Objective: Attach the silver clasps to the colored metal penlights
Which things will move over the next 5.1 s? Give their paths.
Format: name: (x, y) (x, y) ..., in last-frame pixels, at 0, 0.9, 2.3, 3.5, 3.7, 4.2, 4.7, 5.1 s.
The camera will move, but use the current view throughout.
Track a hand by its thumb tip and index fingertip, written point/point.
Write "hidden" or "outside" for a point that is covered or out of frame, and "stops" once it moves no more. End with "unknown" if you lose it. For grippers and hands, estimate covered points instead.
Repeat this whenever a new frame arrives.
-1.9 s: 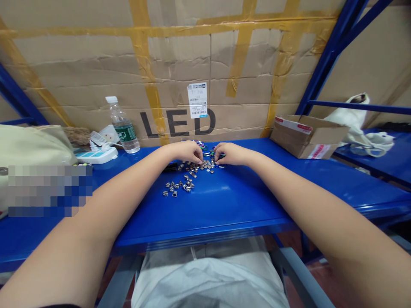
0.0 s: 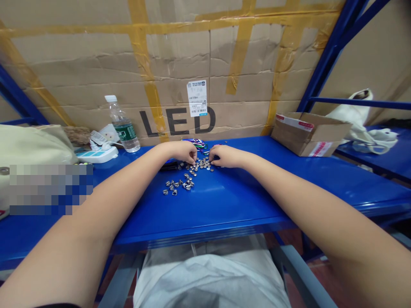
right hand: (213, 162)/(210, 164) (213, 164)/(211, 165) (211, 162)/(209, 162) (194, 167)/(194, 167) (196, 168)/(197, 167) (197, 169)/(197, 167) (200, 169)/(199, 168) (198, 170)/(199, 170)

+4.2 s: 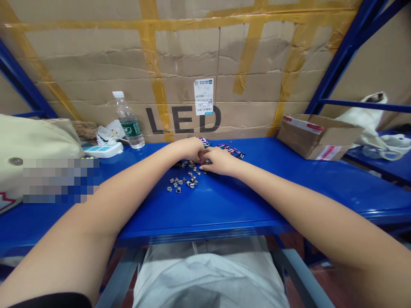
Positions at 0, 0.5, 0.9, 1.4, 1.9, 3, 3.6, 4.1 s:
left hand: (198, 161)/(199, 162) (193, 166)/(194, 166) (192, 165)/(193, 164) (194, 164)/(192, 164) (193, 162)/(194, 162) (195, 168)/(195, 166) (196, 163)/(197, 161) (190, 170)/(193, 169)

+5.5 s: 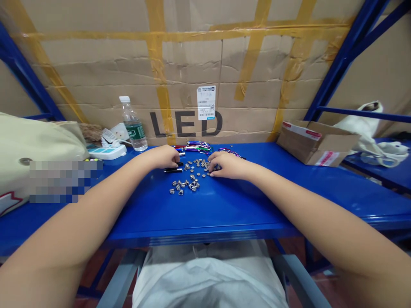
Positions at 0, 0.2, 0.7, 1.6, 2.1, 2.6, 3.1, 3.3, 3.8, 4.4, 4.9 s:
black metal penlight: (180, 155) (181, 158) (194, 158) stops
silver ring clasp: hidden (207, 173) (203, 156) (204, 156) (204, 156) (202, 153) hidden hidden hidden hidden hidden
left hand: (176, 165)/(178, 165) (180, 162)/(182, 160) (198, 163)/(200, 161) (200, 162)/(201, 161) (200, 162)/(202, 161) (199, 157)/(202, 153) (198, 160)/(200, 156) (198, 160)/(200, 156) (201, 162)/(203, 160) (200, 161)/(203, 158) (200, 161)/(202, 157)
right hand: (211, 175)/(209, 175) (210, 174)/(208, 175) (207, 158)/(207, 157) (207, 158)/(206, 156) (208, 158)/(205, 156) (211, 156)/(209, 156) (212, 170)/(211, 169) (213, 170)/(211, 171) (207, 157)/(206, 156) (213, 156)/(210, 151) (204, 176)/(203, 175)

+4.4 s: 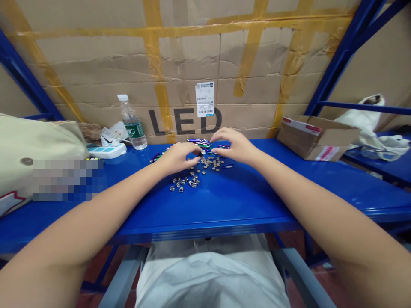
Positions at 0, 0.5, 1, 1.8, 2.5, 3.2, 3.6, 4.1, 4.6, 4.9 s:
black metal penlight: (195, 155) (194, 155) (194, 156) (194, 156) (195, 156) (186, 149) (189, 149) (194, 151) (194, 156) (195, 155)
left hand: (199, 158)/(202, 155) (199, 158)/(201, 154) (200, 158)/(202, 156) (199, 158)/(202, 155) (200, 159)/(202, 157) (192, 151)/(194, 148) (190, 153)/(195, 150) (199, 155)/(201, 153) (201, 160)/(205, 158) (201, 158)/(205, 156)
right hand: (212, 153)/(210, 149) (204, 173)/(203, 173) (206, 154)/(205, 152) (205, 154)/(205, 153) (207, 158)/(204, 154) (193, 167)/(187, 171) (205, 149)/(201, 147) (206, 149)/(204, 147) (209, 159)/(211, 159) (209, 156)/(211, 157)

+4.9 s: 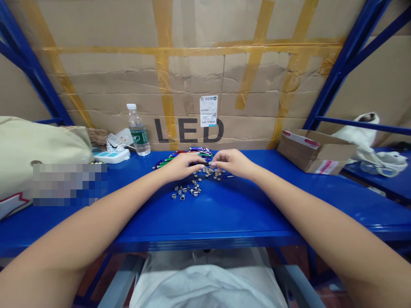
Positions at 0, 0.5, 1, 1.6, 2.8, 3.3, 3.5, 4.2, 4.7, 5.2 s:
left hand: (204, 166)/(208, 165) (205, 167)/(209, 166) (207, 164)/(211, 162) (208, 158)/(210, 155) (207, 161)/(209, 156) (208, 160)/(209, 156) (209, 162)/(210, 158) (213, 162)/(211, 159) (211, 162)/(211, 160) (212, 159)/(212, 156)
right hand: (212, 164)/(213, 166) (211, 166)/(215, 173) (209, 165)/(211, 172) (212, 155)/(217, 168) (210, 156)/(216, 167) (211, 152)/(217, 166) (209, 156)/(218, 170) (213, 157)/(219, 166) (212, 152)/(216, 167) (212, 151)/(221, 167)

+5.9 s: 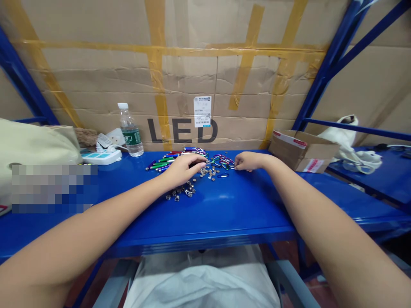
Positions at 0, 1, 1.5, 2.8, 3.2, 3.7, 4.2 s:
silver clip clasp: (234, 168) (207, 169) (204, 165) hidden hidden hidden hidden
left hand: (204, 164)/(208, 162) (203, 166)/(204, 168) (200, 165)/(204, 163) (194, 161)/(199, 159) (193, 162)/(193, 164) stops
right hand: (236, 170)/(237, 170) (208, 172)/(210, 175) (206, 166)/(211, 171) unknown

